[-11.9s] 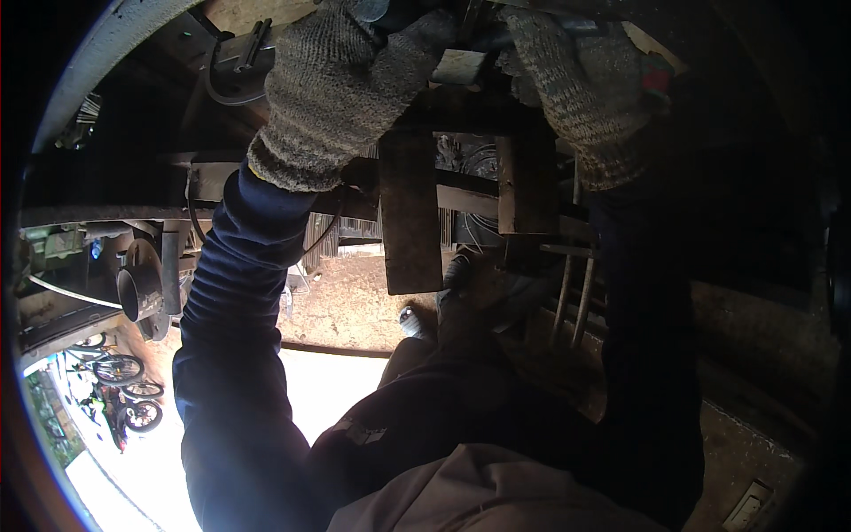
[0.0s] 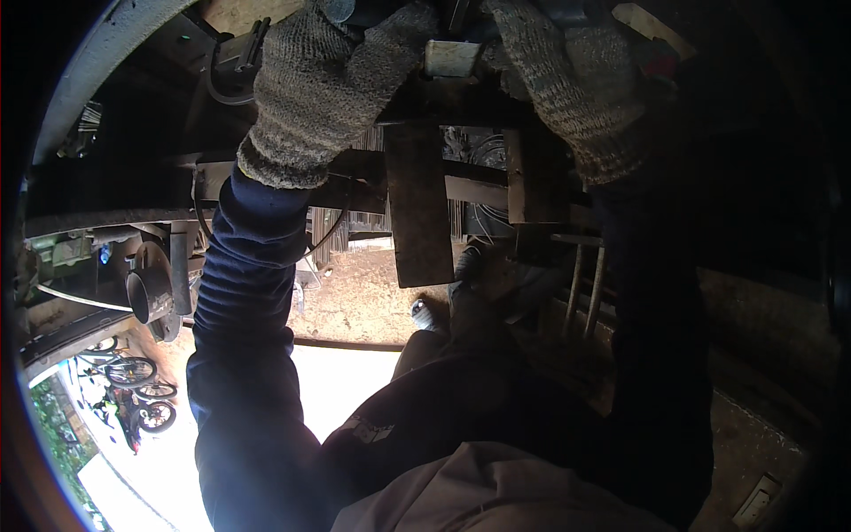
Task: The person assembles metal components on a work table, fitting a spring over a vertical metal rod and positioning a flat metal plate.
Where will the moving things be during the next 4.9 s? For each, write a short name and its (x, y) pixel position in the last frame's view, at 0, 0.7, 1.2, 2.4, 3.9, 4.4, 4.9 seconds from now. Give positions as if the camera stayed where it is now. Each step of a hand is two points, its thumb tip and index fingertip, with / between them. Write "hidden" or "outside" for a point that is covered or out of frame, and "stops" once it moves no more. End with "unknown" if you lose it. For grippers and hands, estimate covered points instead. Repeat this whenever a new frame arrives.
round steel rod: (338, 8) (350, 7) (364, 25) (363, 16) (382, 15) (378, 17) (373, 17)
round steel rod: (565, 13) (564, 19) (457, 78) (535, 62) (560, 55) (564, 55) (571, 50)
left hand: (415, 23)/outside (419, 25)/outside (401, 44)/(396, 8) (408, 51)/(410, 13) (436, 21)/outside (437, 17)/outside (433, 17)/outside
right hand: (512, 35)/outside (507, 43)/outside (471, 66)/(458, 9) (481, 48)/(486, 19) (488, 51)/(494, 21) (490, 46)/(499, 21) (519, 37)/(508, 6)

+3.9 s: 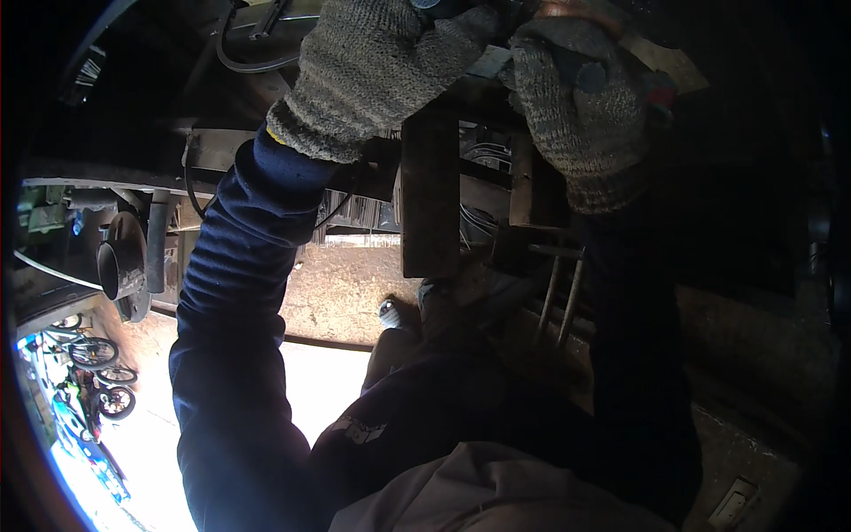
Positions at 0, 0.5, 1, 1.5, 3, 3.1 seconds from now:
round steel rod: (584, 73) (587, 73) (594, 71) (603, 71) (605, 64) (606, 63)
right hand: (516, 57)/(528, 31) (519, 53)/(532, 31) (548, 50)/(543, 20) (611, 38)/(603, 36) (529, 65)/(527, 25) (528, 66)/(524, 24)

